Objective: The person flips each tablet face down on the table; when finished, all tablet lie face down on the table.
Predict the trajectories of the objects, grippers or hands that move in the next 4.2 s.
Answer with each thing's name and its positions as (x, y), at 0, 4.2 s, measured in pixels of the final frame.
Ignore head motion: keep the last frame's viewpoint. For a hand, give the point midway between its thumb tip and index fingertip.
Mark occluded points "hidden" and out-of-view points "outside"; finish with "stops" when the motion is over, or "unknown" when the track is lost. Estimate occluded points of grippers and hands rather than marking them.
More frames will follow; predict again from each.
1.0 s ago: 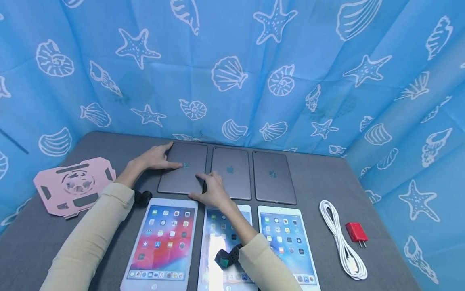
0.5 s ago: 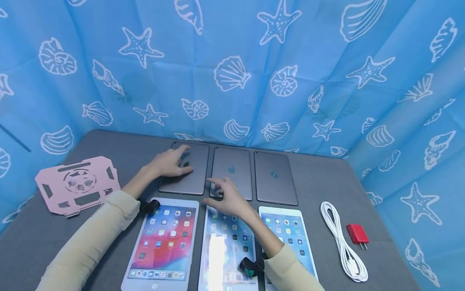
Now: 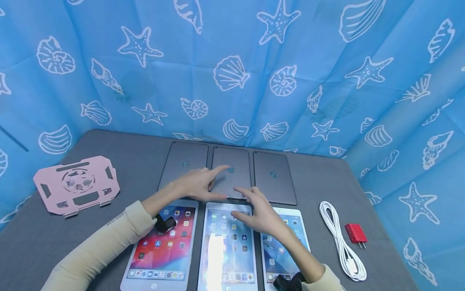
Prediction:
white-front tablet with pale gold back: (287, 248) (296, 243)
left hand: (233, 182) (278, 217)

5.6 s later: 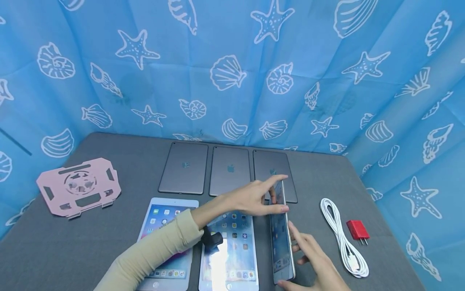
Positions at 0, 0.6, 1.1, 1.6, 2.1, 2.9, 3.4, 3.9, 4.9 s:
white-front tablet with pale gold back: (281, 232) (275, 229) (265, 231) (270, 235) (276, 239) (282, 242) stops
left hand: (290, 192) (279, 192) (267, 194) (261, 204) (263, 209) (268, 214) (270, 216) stops
right hand: (287, 248) (277, 250) (270, 250) (276, 260) (284, 263) (292, 263) (296, 264) stops

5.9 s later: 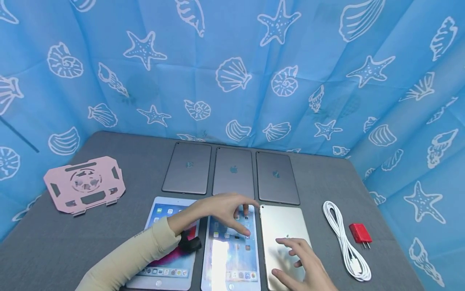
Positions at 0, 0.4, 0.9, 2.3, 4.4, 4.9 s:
white-front tablet with pale gold back: (231, 245) (231, 245) (231, 245) (231, 245) (253, 240) (253, 240)
left hand: (259, 221) (235, 214) (225, 211) (224, 217) (254, 217) (255, 206)
right hand: (276, 254) (262, 261) (255, 267) (257, 265) (273, 254) (268, 247)

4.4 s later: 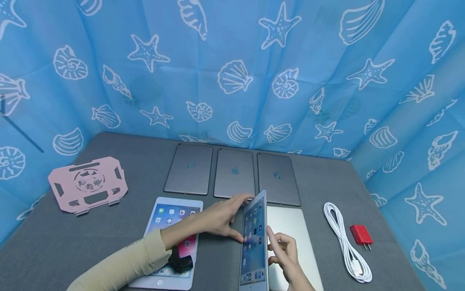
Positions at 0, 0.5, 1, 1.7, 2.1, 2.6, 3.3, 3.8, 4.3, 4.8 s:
white-front tablet with pale gold back: (254, 240) (254, 239) (248, 236) (239, 236) (234, 237) (231, 238) (230, 238) (232, 240) stops
left hand: (255, 218) (256, 207) (257, 199) (249, 201) (243, 201) (237, 201) (231, 203) (225, 210) (222, 213) (223, 215)
right hand: (274, 254) (269, 247) (261, 251) (244, 256) (242, 255) (240, 258) (239, 261) (246, 265) stops

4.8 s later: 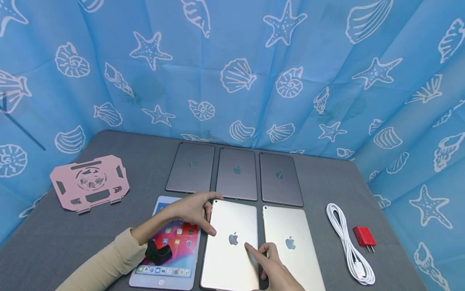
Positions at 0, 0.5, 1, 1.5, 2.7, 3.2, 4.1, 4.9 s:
left hand: (225, 216) (226, 216) (227, 217) (227, 216) (228, 216) (225, 215) (175, 203) (171, 214)
right hand: (248, 269) (249, 269) (251, 268) (251, 267) (251, 267) (240, 264) (220, 268) (187, 270)

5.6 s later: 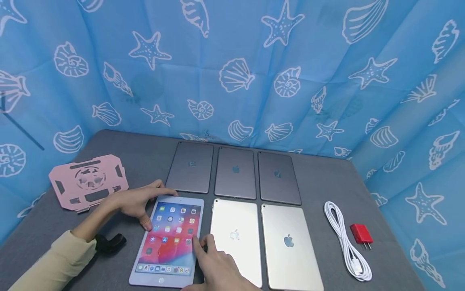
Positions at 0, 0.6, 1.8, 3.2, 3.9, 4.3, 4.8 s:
white-front tablet with red wallpaper: (171, 238) (169, 239) (190, 232) (191, 225) (185, 226) (177, 226) (173, 230)
left hand: (172, 212) (170, 212) (192, 209) (201, 183) (196, 183) (181, 184) (170, 191)
right hand: (189, 264) (186, 263) (202, 247) (186, 240) (187, 247) (181, 252) (180, 257)

